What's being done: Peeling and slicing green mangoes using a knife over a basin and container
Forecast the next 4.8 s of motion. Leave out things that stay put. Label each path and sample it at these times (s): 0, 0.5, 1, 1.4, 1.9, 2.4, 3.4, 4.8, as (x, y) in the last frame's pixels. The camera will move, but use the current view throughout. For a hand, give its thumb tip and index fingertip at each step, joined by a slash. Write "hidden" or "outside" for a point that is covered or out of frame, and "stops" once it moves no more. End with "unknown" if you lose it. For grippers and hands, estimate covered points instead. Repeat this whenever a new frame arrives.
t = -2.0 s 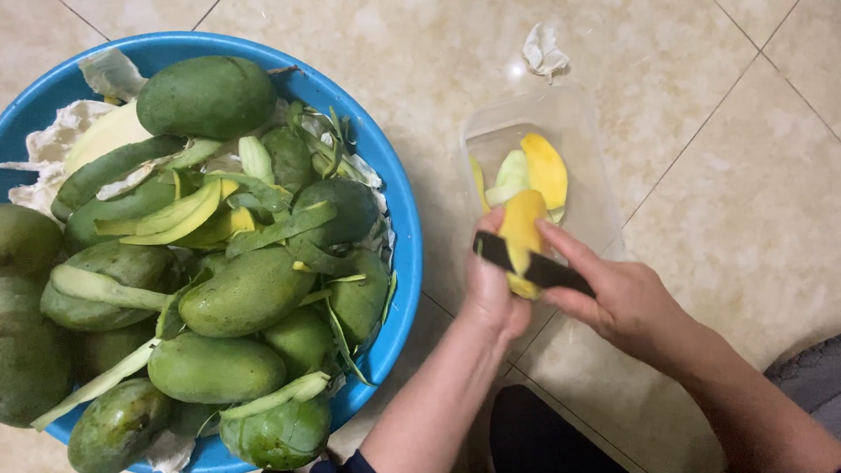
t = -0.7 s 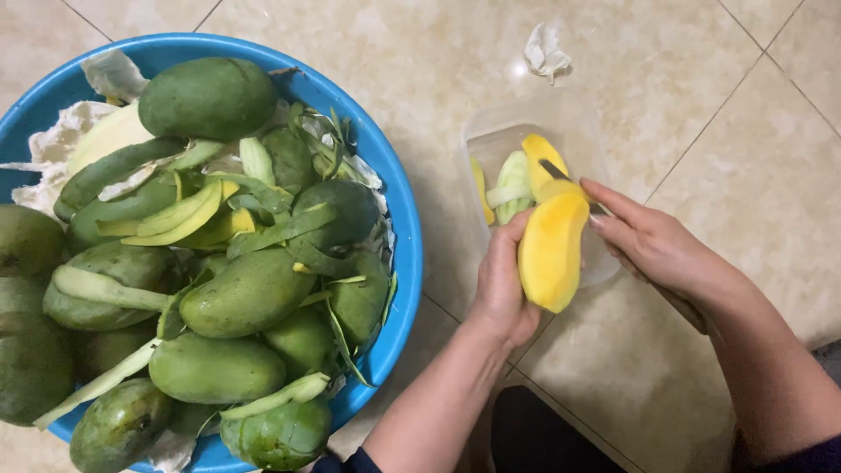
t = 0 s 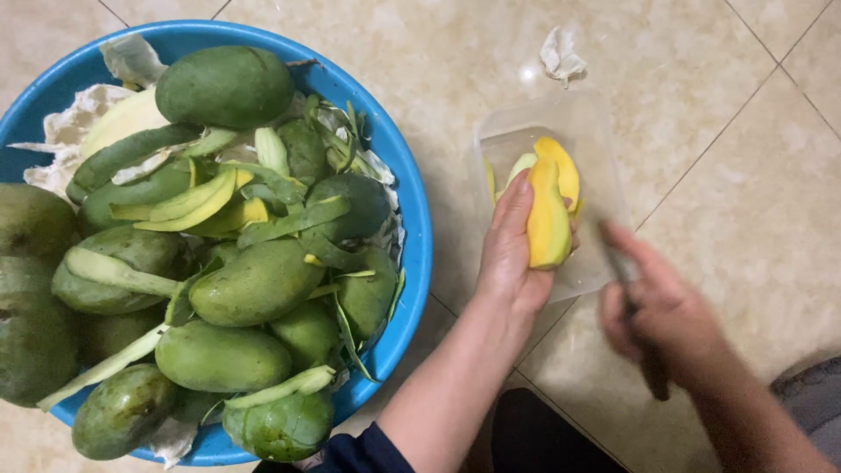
dark-bladed knife: (628, 300) (579, 305) (579, 294) (583, 294) (574, 286) (566, 283) (566, 285) (576, 245)
peeled yellow mango: (547, 214) (552, 225) (554, 228) (565, 229) (554, 229) (547, 233) (542, 236) (554, 234)
left hand: (522, 188)/(527, 171) (538, 194)/(558, 194) (533, 203)/(561, 208) (543, 190)/(570, 178) (528, 195)/(553, 183) (521, 201)/(540, 179) (510, 188)/(534, 179) (551, 212)/(564, 182)
right hand: (627, 315)/(603, 226) (564, 336)/(572, 236) (562, 327)/(570, 232) (566, 326)/(584, 220) (557, 316)/(566, 218) (563, 306)/(565, 218) (557, 298)/(554, 213) (568, 276)/(559, 190)

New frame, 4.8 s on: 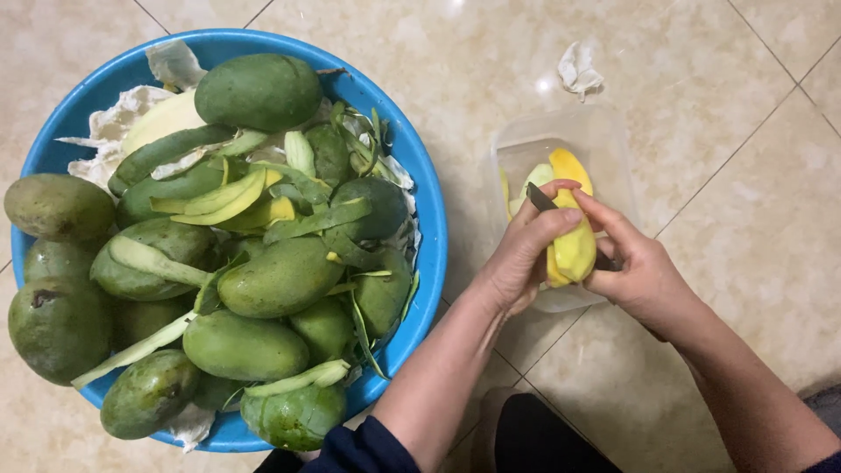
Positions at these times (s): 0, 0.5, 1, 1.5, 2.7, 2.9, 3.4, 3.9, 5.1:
dark-bladed knife: (591, 252) (603, 248) (610, 236) (607, 233) (670, 272) (615, 327) (597, 316) (583, 297) (583, 297)
peeled yellow mango: (570, 240) (570, 245) (573, 239) (570, 243) (532, 210) (526, 212) (530, 210) (532, 212) (547, 250)
left hand: (568, 218)/(581, 190) (571, 229)/(593, 219) (566, 214)/(586, 222) (557, 221)/(583, 230) (515, 192)/(524, 162) (505, 181)/(520, 156) (506, 170)/(518, 149) (505, 175)/(518, 154) (519, 196)/(553, 199)
right hand: (582, 282)/(576, 197) (580, 273)/(582, 195) (592, 258)/(591, 200) (588, 255)/(588, 209) (654, 296)/(657, 215) (613, 356)/(613, 254) (585, 334)/(590, 260) (573, 317)/(579, 245) (576, 325)/(571, 233)

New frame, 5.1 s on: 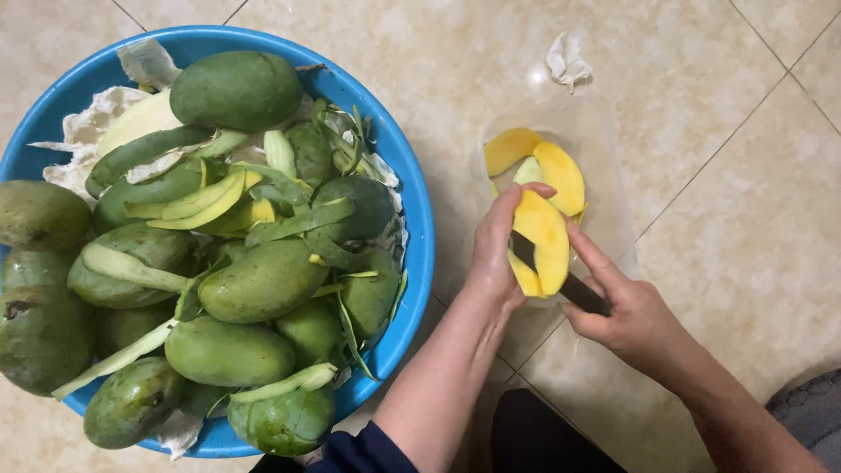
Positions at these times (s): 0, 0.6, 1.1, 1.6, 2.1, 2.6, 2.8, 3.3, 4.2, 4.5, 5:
dark-bladed knife: (578, 292) (584, 279) (618, 265) (606, 257) (605, 253) (613, 253) (606, 245) (612, 239) (650, 226) (685, 240) (662, 221)
peeled yellow mango: (540, 244) (551, 255) (592, 234) (573, 239) (559, 235) (549, 233) (556, 240) (562, 247) (570, 277) (580, 254) (156, 98)
left hand: (512, 190)/(546, 192) (524, 199)/(557, 208) (545, 218)/(556, 190) (570, 257)/(580, 203) (550, 250)/(563, 193) (540, 244)/(548, 201) (543, 246)/(558, 210) (545, 254)/(570, 231) (551, 295)/(572, 248) (542, 286)/(566, 202) (139, 132)/(163, 118)
right hand: (571, 320)/(565, 227) (565, 306)/(562, 222) (590, 277)/(607, 200) (581, 277)/(598, 205) (596, 279)/(587, 199) (599, 276)/(605, 196) (597, 269)/(586, 196) (607, 267)/(576, 197) (647, 251)/(638, 185) (673, 265)/(674, 187) (653, 251)/(661, 172)

